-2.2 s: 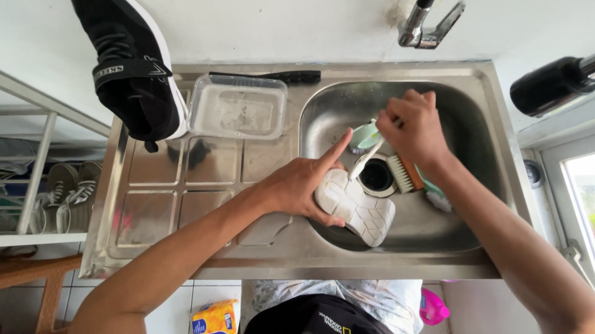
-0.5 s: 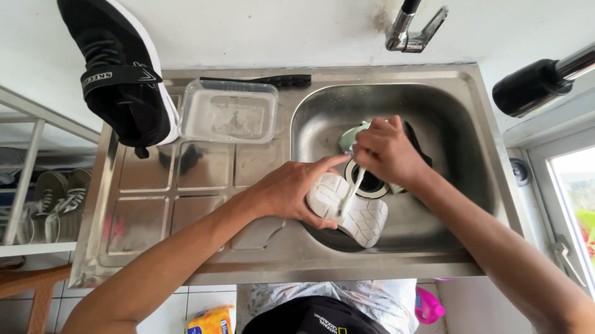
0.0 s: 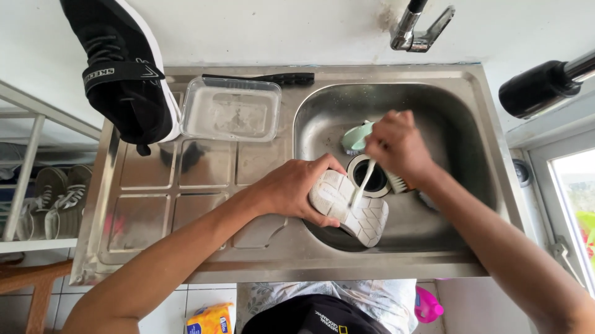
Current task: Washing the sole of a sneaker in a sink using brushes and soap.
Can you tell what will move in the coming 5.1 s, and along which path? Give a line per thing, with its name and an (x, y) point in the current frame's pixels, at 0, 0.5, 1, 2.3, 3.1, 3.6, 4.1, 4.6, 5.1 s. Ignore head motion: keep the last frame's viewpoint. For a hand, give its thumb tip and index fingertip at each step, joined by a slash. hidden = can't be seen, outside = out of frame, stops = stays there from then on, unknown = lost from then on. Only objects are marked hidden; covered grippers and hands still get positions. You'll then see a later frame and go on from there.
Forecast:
white and green toothbrush: (370, 169) (370, 165) (386, 145) (371, 165) (375, 159) (365, 174) (354, 182) (365, 160) (371, 151)
right hand: (365, 140)/(378, 150) (361, 136)/(379, 149) (386, 117)/(404, 136) (373, 118)/(383, 153) (377, 127)/(393, 153) (359, 156)/(370, 161) (352, 156)/(368, 168) (368, 137)/(381, 150) (375, 127)/(391, 147)

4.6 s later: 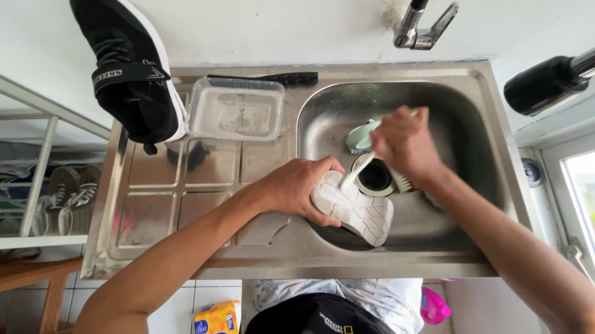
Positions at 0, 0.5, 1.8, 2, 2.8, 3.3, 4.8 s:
black sneaker with white sole: (352, 207) (353, 206) (353, 206) (353, 206) (350, 203) (351, 207) (401, 178)
white and green toothbrush: (369, 158) (375, 148) (373, 163) (371, 170) (374, 170) (367, 181) (440, 134)
left hand: (335, 232)/(337, 178) (337, 231)/(335, 175) (337, 233)/(337, 176) (337, 232)/(338, 175) (334, 230)/(337, 175) (335, 233)/(338, 177) (415, 162)/(437, 129)
right hand: (372, 135)/(385, 148) (379, 125)/(395, 145) (372, 145)/(380, 147) (366, 148)/(378, 155) (364, 147)/(380, 158) (359, 152)/(375, 165) (432, 134)/(430, 145)

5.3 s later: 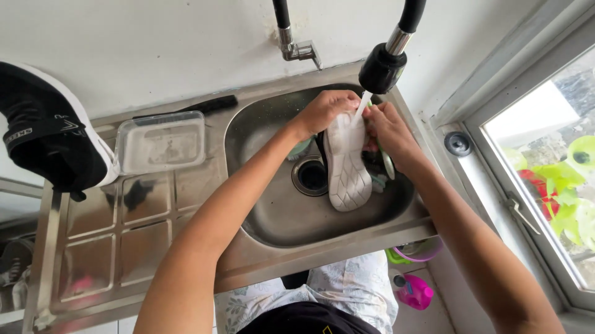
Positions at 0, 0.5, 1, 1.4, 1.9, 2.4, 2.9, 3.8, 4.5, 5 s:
black sneaker with white sole: (347, 161) (336, 158) (347, 165) (336, 161) (302, 143) (313, 139) (270, 144) (250, 130) stops
white and green toothbrush: (382, 147) (366, 156) (374, 158) (366, 161) (357, 163) (358, 173) (327, 169) (298, 152) (294, 162) (298, 162)
left hand: (357, 100)/(364, 107) (333, 89)/(351, 100) (359, 108)/(347, 105) (341, 141)/(323, 102) (280, 106)/(264, 109) (317, 120)/(296, 107) (264, 139)/(258, 126) (247, 141)/(239, 128) stops
right hand: (371, 106)/(365, 116) (361, 114)/(355, 138) (367, 117)/(364, 125) (349, 118)/(351, 132) (344, 120)/(344, 137) (334, 142)/(338, 153) (312, 149)/(312, 155) (257, 179)/(275, 190) (255, 186)/(268, 197) (256, 186)/(275, 196)

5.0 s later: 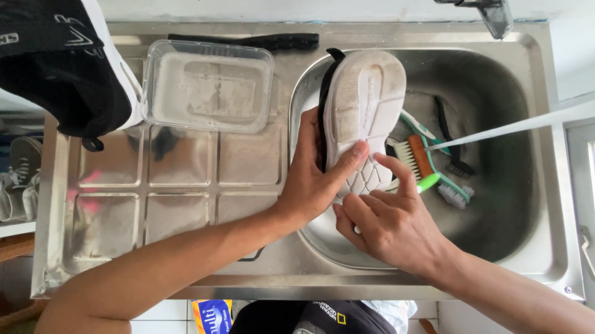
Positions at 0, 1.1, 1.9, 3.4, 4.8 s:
black sneaker with white sole: (363, 122) (364, 124) (359, 129) (375, 153) (361, 159)
white and green toothbrush: (417, 187) (414, 184) (419, 170) (506, 47) (421, 84)
chrome faucet lever: (496, 18) (496, 18) (496, 18) (496, 16) outside
left hand: (362, 146)/(341, 111) (364, 145)/(344, 112) (353, 134)/(337, 105) (369, 148)/(362, 132) (345, 125)/(341, 141)
right hand: (342, 200)/(367, 223) (338, 205)/(364, 225) (399, 178)/(421, 162) (516, 34)/(506, 26) (424, 104)/(414, 79)

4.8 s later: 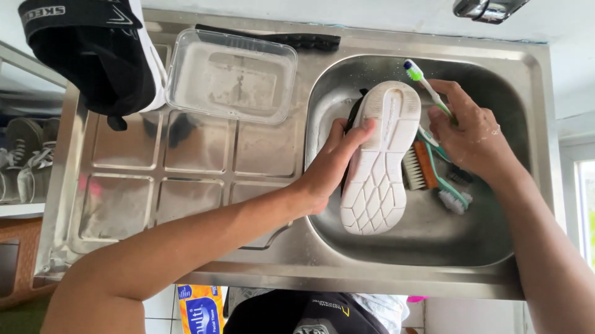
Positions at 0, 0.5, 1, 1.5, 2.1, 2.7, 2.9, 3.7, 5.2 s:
black sneaker with white sole: (378, 158) (369, 164) (382, 162) (380, 166) (366, 174) (368, 185) (370, 186) (382, 194) (372, 194)
white and green toothbrush: (433, 94) (418, 96) (422, 88) (432, 84) (353, 80) (404, 70) (412, 89) (421, 110) (436, 134)
left hand: (369, 125)/(359, 141) (352, 106)/(380, 134) (405, 129)/(367, 112) (407, 113)/(364, 116) (372, 125)/(366, 130) (383, 104)/(381, 119) (391, 114)/(389, 132) (412, 118)/(425, 125) (392, 120)/(405, 143)
right hand: (435, 113)/(427, 89) (429, 119)/(415, 113) (424, 120)/(421, 111) (428, 107)/(432, 94) (368, 82)/(374, 74) (422, 68)/(426, 77) (419, 101)/(396, 110) (439, 101)/(413, 135) (465, 106)/(478, 151)

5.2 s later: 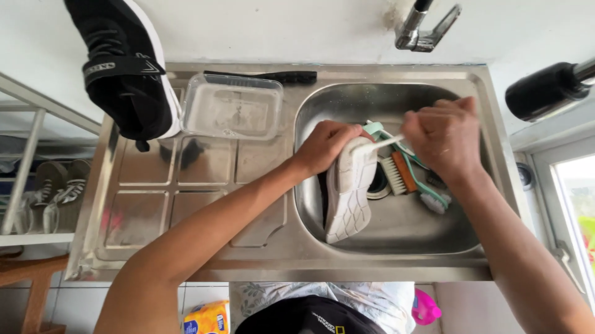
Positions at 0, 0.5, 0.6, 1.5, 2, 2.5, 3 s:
left hand: (357, 127)/(372, 146) (359, 129)/(372, 149) (360, 127)/(377, 149) (367, 128)/(361, 156) (367, 127)/(366, 154) (365, 129)/(366, 151) (359, 131)/(363, 146)
right hand: (416, 114)/(432, 148) (417, 111)/(436, 143) (426, 111)/(449, 142) (402, 118)/(428, 149) (400, 122)/(432, 151) (408, 113)/(429, 148) (412, 105)/(436, 140)

